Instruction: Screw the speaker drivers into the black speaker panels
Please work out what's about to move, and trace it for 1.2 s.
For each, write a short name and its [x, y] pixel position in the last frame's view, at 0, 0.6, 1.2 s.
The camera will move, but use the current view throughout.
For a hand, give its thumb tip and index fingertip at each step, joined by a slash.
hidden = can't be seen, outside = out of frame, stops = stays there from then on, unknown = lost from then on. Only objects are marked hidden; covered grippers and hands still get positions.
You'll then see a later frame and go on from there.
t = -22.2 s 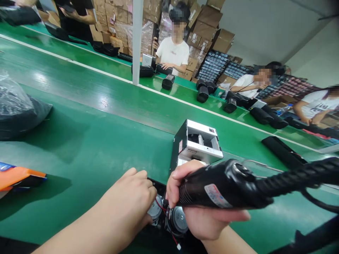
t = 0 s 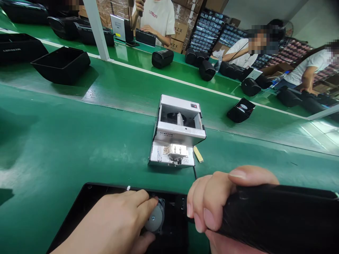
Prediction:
black electric screwdriver: [270, 215] [251, 208] hidden
left hand: [137, 230]/[153, 216] [140, 230]/[154, 217] [145, 235]/[154, 221]

